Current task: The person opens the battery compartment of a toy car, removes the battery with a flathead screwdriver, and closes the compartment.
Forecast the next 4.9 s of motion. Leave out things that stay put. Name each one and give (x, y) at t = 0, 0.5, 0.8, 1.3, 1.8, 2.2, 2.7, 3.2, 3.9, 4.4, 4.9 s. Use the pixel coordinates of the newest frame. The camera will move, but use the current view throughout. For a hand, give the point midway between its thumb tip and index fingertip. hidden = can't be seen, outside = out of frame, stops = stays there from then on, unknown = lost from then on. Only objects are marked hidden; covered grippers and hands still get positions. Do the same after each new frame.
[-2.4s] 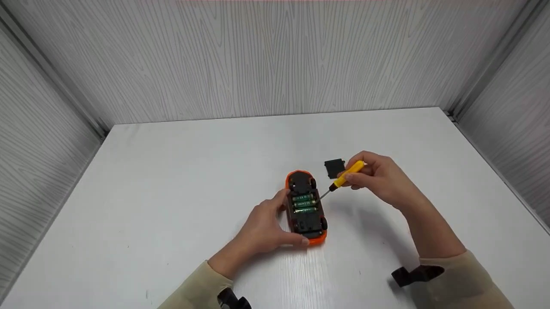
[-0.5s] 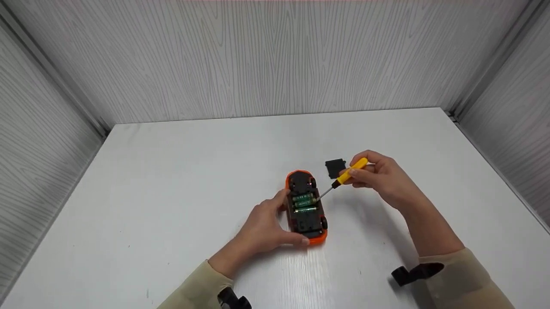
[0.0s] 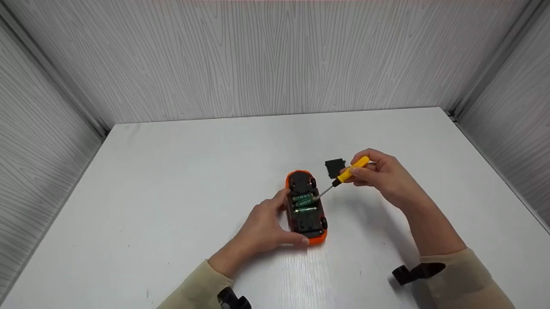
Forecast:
yellow-handled screwdriver: (347, 173) (351, 171) (348, 175) (344, 179) (342, 181) (341, 181) (340, 183) (340, 183) (337, 186) (340, 184) (343, 181)
right hand: (347, 164) (350, 162) (346, 166) (340, 171) (338, 174) (336, 174) (336, 175) (335, 177) (331, 182) (336, 176) (341, 172)

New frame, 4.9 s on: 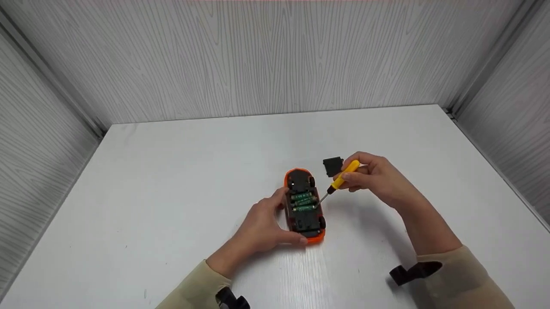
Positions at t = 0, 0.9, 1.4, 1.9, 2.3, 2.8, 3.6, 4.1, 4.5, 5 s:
yellow-handled screwdriver: (340, 179) (343, 179) (343, 178) (343, 178) (344, 177) (343, 179) (348, 176) (368, 159) (380, 145) (380, 143)
right hand: (338, 170) (341, 170) (342, 169) (342, 169) (342, 169) (341, 171) (348, 167) (368, 150) (380, 137) (381, 137)

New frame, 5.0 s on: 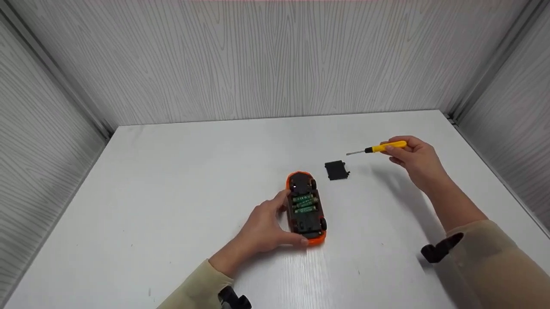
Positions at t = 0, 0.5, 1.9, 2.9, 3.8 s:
yellow-handled screwdriver: (381, 148) (379, 154) (373, 167) stops
right hand: (382, 141) (379, 147) (374, 163) (374, 162) (379, 155)

